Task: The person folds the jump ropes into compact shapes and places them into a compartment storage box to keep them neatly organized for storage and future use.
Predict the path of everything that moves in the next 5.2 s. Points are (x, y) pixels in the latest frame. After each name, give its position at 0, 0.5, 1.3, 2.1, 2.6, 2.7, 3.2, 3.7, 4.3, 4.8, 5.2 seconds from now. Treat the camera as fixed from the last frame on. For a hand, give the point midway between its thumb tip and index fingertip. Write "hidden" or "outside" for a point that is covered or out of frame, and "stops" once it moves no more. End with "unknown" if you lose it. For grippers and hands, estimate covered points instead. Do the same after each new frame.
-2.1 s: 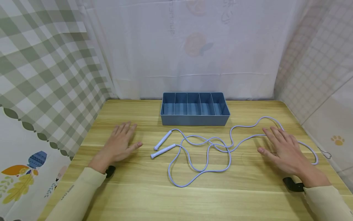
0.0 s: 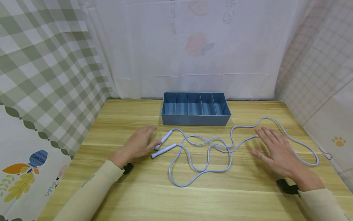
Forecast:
light purple jump rope: (211, 144) (211, 144) (211, 145) (210, 145) (210, 145) (211, 145) (210, 145) (208, 145) (190, 145) (186, 141) (183, 144)
left hand: (161, 135) (164, 136) (167, 140) (165, 140) stops
right hand: (259, 141) (256, 141) (251, 142) (241, 142) (232, 142) (230, 142) (219, 144) (210, 145) (199, 144) (192, 142) (185, 141)

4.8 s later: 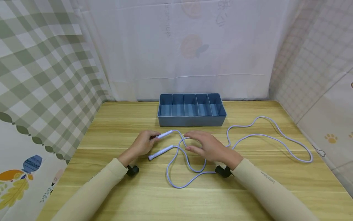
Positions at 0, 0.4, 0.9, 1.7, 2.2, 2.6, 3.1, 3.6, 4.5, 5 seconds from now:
light purple jump rope: (183, 142) (180, 145) (180, 151) (207, 144) (207, 145) (208, 144) (189, 156) (189, 156) (181, 139) (181, 135)
right hand: (189, 143) (182, 142) (175, 142) (170, 146) (171, 150) (172, 148) (174, 141) (175, 139) (180, 141) (189, 137)

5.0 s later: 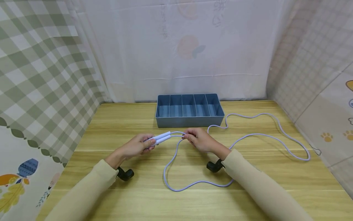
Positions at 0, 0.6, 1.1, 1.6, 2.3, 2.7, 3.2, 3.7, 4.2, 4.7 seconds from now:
light purple jump rope: (179, 136) (186, 138) (183, 140) (181, 139) (183, 148) (183, 149) (183, 141) (176, 134) (176, 135) (187, 145)
left hand: (158, 143) (155, 135) (153, 127) (169, 141) (177, 151) (180, 153) (177, 145) (173, 131) (172, 135) (181, 146)
right hand: (187, 138) (199, 136) (196, 148) (180, 157) (181, 141) (181, 141) (189, 135) (187, 148) (186, 150) (189, 137)

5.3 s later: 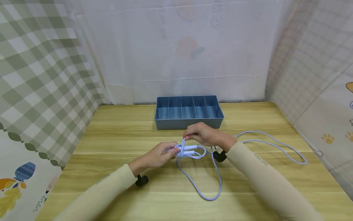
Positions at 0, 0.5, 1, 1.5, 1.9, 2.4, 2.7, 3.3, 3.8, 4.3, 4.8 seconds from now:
light purple jump rope: (186, 152) (187, 148) (180, 134) (178, 137) (184, 147) (186, 151) (186, 145) (174, 128) (179, 138) (187, 153) (189, 150)
left hand: (182, 154) (183, 150) (177, 138) (177, 139) (179, 149) (182, 154) (182, 148) (172, 132) (179, 140) (184, 156) (185, 153)
right hand: (188, 141) (187, 148) (187, 154) (188, 159) (194, 147) (193, 141) (190, 139) (185, 154) (190, 158) (194, 144) (193, 142)

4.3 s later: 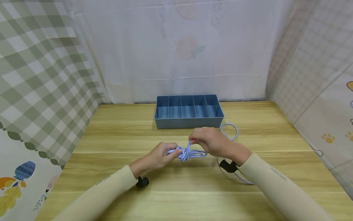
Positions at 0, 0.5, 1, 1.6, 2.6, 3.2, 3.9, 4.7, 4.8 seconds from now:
light purple jump rope: (186, 153) (189, 149) (187, 141) (183, 138) (190, 161) (188, 147) (179, 135) (189, 159) (190, 160)
left hand: (184, 155) (185, 153) (183, 144) (182, 140) (187, 163) (184, 150) (177, 138) (185, 160) (186, 161)
right hand: (193, 143) (193, 142) (194, 146) (193, 164) (195, 149) (194, 146) (192, 162) (197, 148) (197, 148)

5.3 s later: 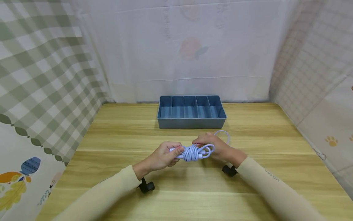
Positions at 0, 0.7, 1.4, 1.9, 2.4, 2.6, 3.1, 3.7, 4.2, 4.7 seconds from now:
light purple jump rope: (192, 153) (186, 140) (181, 141) (192, 160) (193, 161) (190, 151) (180, 136) (174, 131) stops
left hand: (187, 155) (183, 140) (178, 141) (187, 160) (187, 161) (182, 152) (176, 137) (168, 131) stops
right hand: (197, 148) (198, 165) (200, 168) (201, 150) (203, 149) (199, 149) (204, 157) (205, 164) (206, 157) (206, 162)

